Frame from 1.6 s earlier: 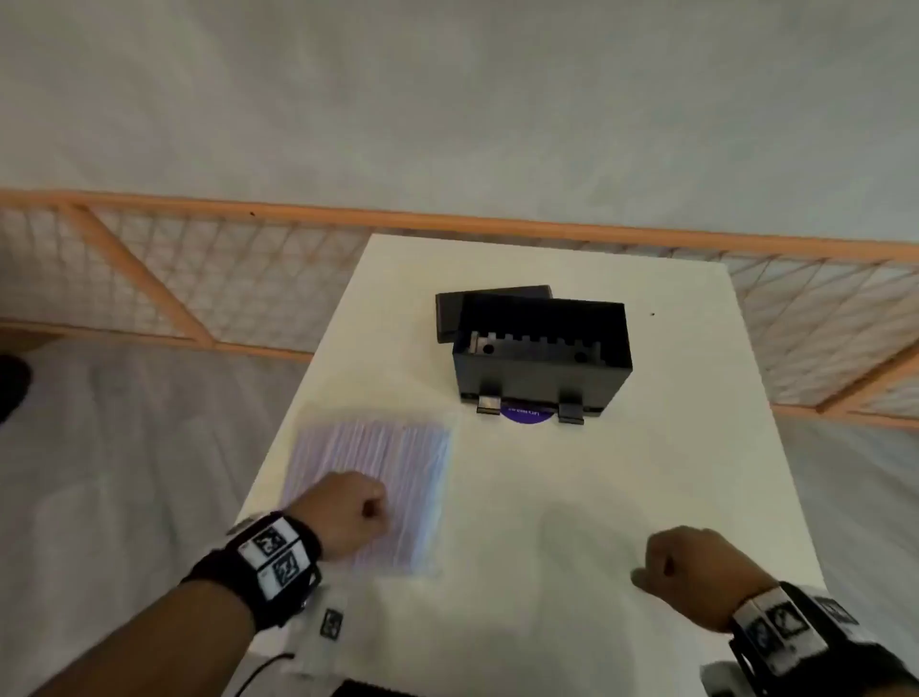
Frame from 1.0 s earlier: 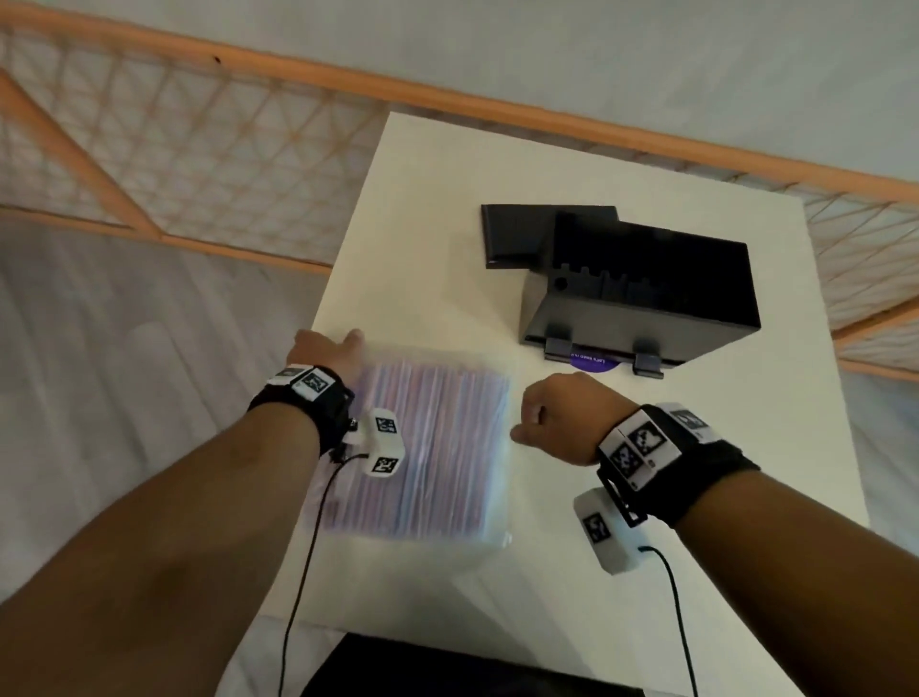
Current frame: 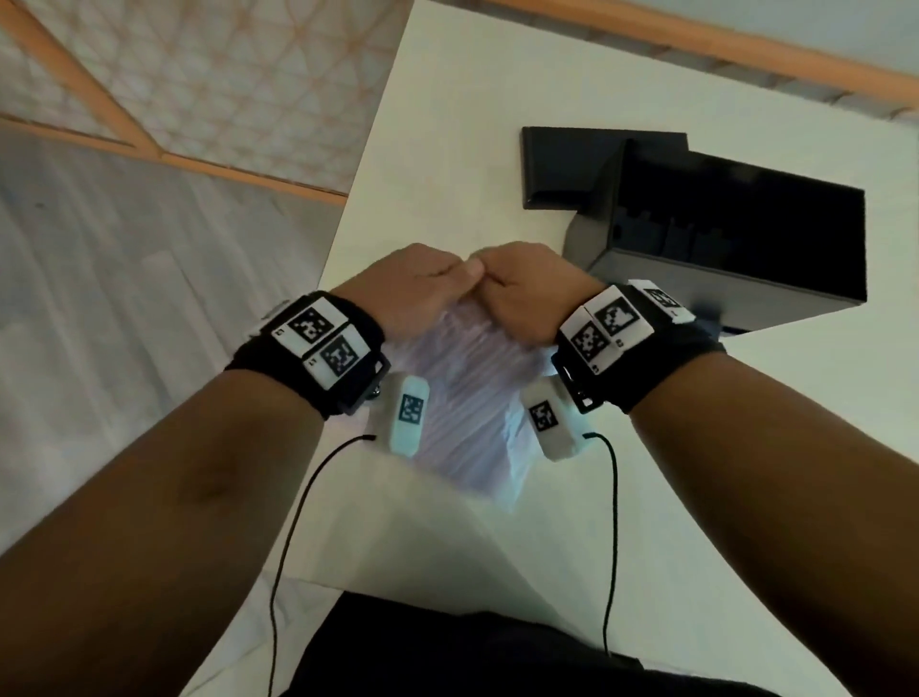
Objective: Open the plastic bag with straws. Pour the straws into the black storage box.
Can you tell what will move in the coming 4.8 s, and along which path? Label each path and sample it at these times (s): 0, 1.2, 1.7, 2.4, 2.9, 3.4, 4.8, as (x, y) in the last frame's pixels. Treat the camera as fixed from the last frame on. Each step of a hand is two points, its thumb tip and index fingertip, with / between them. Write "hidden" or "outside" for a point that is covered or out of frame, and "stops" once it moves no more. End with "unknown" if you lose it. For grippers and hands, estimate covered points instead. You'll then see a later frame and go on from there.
clear plastic bag: (457, 395) (509, 305) (518, 274) (796, 22) (863, 21) (761, 124) (828, 105)
bunch of striped straws: (457, 400) (500, 306) (501, 276) (810, 14) (885, 31) (773, 124) (826, 208)
right hand: (470, 271)/(476, 300) (558, 208)/(535, 261) (590, 141)/(557, 150) outside/(774, 109) (842, 167)/outside (762, 229)/(850, 96) outside/(912, 73)

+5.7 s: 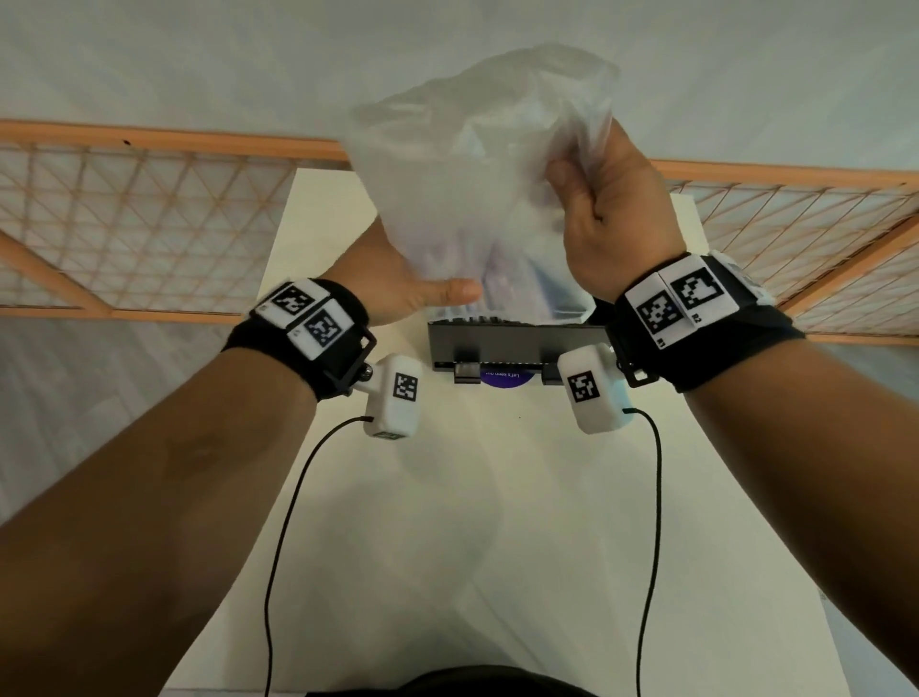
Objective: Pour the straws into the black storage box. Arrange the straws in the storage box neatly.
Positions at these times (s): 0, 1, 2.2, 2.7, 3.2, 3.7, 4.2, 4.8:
clear plastic bag: (485, 187) (503, 139) (551, 90) (501, 61) (497, 84) (356, 264) (409, 352) (335, 351)
bunch of striped straws: (488, 280) (477, 275) (477, 275) (477, 275) (477, 275) (477, 275) (473, 254) (464, 284)
black storage box: (517, 333) (517, 333) (517, 333) (517, 333) (517, 333) (531, 309) (534, 305) (541, 335)
left hand: (487, 287)/(443, 224) (451, 179)/(454, 173) (390, 104)/(369, 105) (482, 124)/(495, 122) (461, 171)/(469, 110) (350, 274)/(337, 281) (407, 349)/(386, 326) (382, 342)/(359, 294)
right hand: (563, 162)/(553, 156) (599, 76)/(587, 65) outside/(668, 4) (588, 70)/(644, 18) (541, 158)/(523, 152) (536, 335)/(543, 315) (535, 338)/(529, 319) (545, 377)/(530, 361)

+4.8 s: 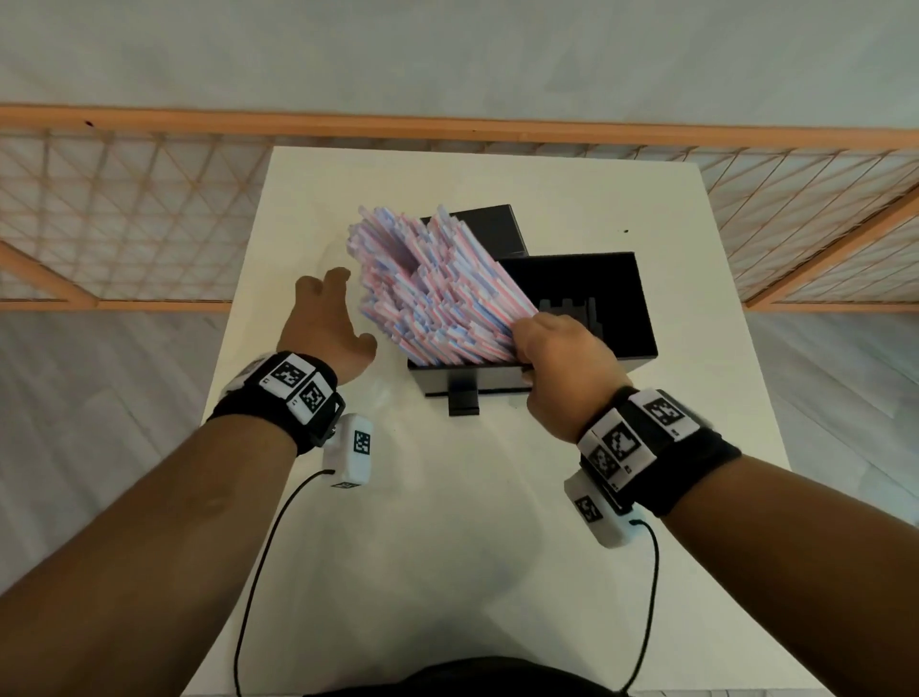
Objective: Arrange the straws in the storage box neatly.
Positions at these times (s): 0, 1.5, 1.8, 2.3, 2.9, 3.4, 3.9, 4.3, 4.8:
bunch of striped straws: (437, 290) (449, 324) (455, 317) (447, 327) (441, 339) (424, 345) (428, 351) (415, 347) (415, 344)
black storage box: (534, 328) (536, 370) (535, 370) (531, 371) (530, 375) stops
left hand: (367, 336)/(340, 285) (478, 389)/(456, 378) (442, 354)/(425, 403) (420, 368)/(415, 379) (496, 376)/(484, 389) (489, 365)/(475, 388) (385, 310)/(353, 344) (448, 330)/(442, 377) (470, 335)/(455, 370)
right hand: (539, 372)/(523, 356) (485, 397)/(505, 405) (503, 385)/(498, 386) (494, 395)/(539, 393) (505, 387)/(520, 375) (506, 360)/(511, 325) (521, 389)/(520, 353) (505, 350)/(503, 332) (500, 335)/(491, 327)

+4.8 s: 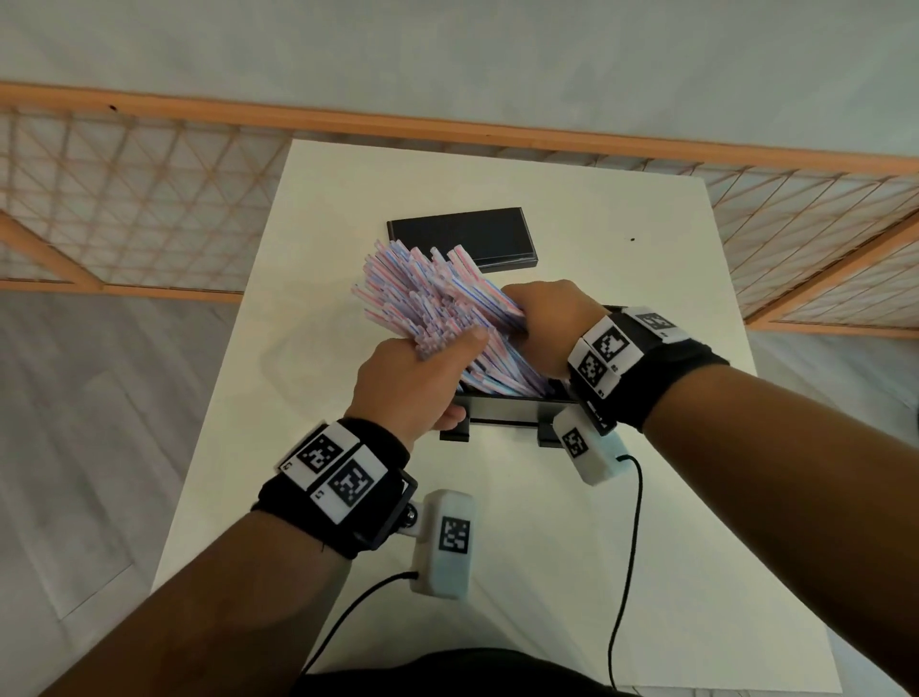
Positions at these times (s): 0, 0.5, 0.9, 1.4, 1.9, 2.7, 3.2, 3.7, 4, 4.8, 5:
bunch of striped straws: (445, 313) (449, 315) (451, 317) (450, 316) (454, 318) (456, 311) (455, 307) (457, 303) (466, 307) stops
left hand: (484, 322)/(467, 357) (479, 327)/(467, 364) (474, 331)/(463, 366) (468, 315)/(452, 378) (415, 301)/(403, 358) (457, 324)/(459, 355) (466, 318)/(469, 360) (452, 313)/(462, 353) (444, 302)/(395, 316) (451, 318)/(436, 373) (461, 326)/(451, 361)
right hand: (511, 327)/(502, 320) (535, 368)/(576, 373) (505, 385)/(511, 395) (501, 401)/(533, 396) (486, 409)/(500, 396) (468, 398)/(487, 398) (463, 401)/(466, 383) (465, 390)/(466, 373) (473, 404)/(494, 380) (466, 424)/(483, 394) (472, 413)/(514, 400)

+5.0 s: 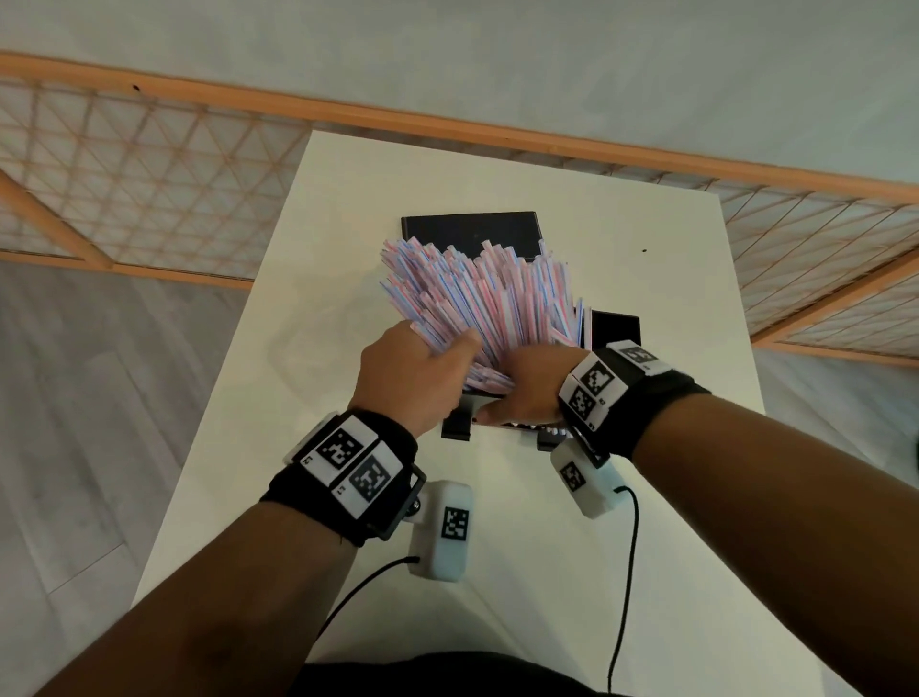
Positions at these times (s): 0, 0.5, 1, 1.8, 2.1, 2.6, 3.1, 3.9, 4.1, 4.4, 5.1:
left hand: (472, 324)/(459, 358) (488, 333)/(471, 362) (483, 327)/(474, 359) (486, 336)/(438, 336) (485, 343)/(380, 271) (484, 347)/(398, 304) (485, 336)/(422, 308) (486, 323)/(468, 354) stops
right hand: (477, 412)/(519, 401) (518, 406)/(533, 386) (499, 395)/(522, 384) (506, 414)/(515, 375) (580, 367)/(621, 354) (542, 363)/(570, 352) (515, 319)/(554, 312) (537, 347)/(578, 335) (547, 360)/(577, 345) (555, 323)/(571, 331) (508, 391)/(517, 386)

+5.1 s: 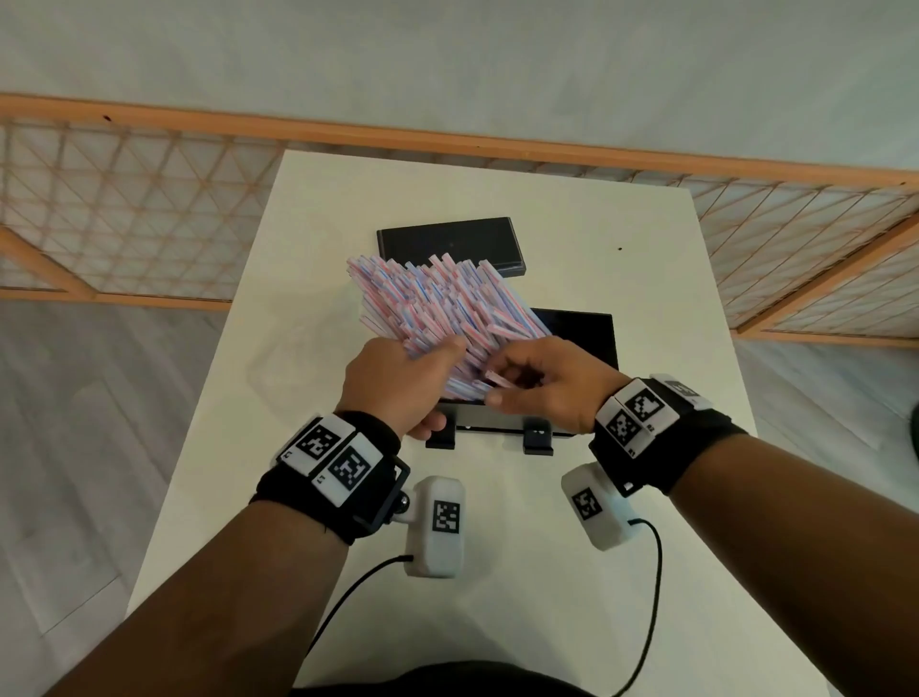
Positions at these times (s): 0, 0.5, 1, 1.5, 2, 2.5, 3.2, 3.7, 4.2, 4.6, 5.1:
bunch of striped straws: (448, 319) (459, 311) (459, 322) (449, 324) (450, 327) (452, 322) (448, 325) (462, 319) (468, 316) (467, 317) (470, 306)
left hand: (459, 332)/(448, 361) (456, 321)/(455, 371) (437, 327)/(363, 332) (457, 345)/(443, 366) (460, 337)/(436, 383) (450, 332)/(434, 386) (413, 328)/(351, 323) (443, 316)/(417, 382) (446, 313)/(411, 378) (444, 331)/(393, 336) (437, 309)/(423, 343)
right hand: (482, 396)/(493, 390) (469, 385)/(478, 371) (522, 382)/(551, 366) (506, 348)/(539, 329) (516, 325)/(522, 312) (482, 413)/(503, 404) (496, 398)/(526, 369) (477, 416)/(493, 396) (459, 423)/(483, 401) (453, 426)/(478, 404) (455, 397)/(472, 377)

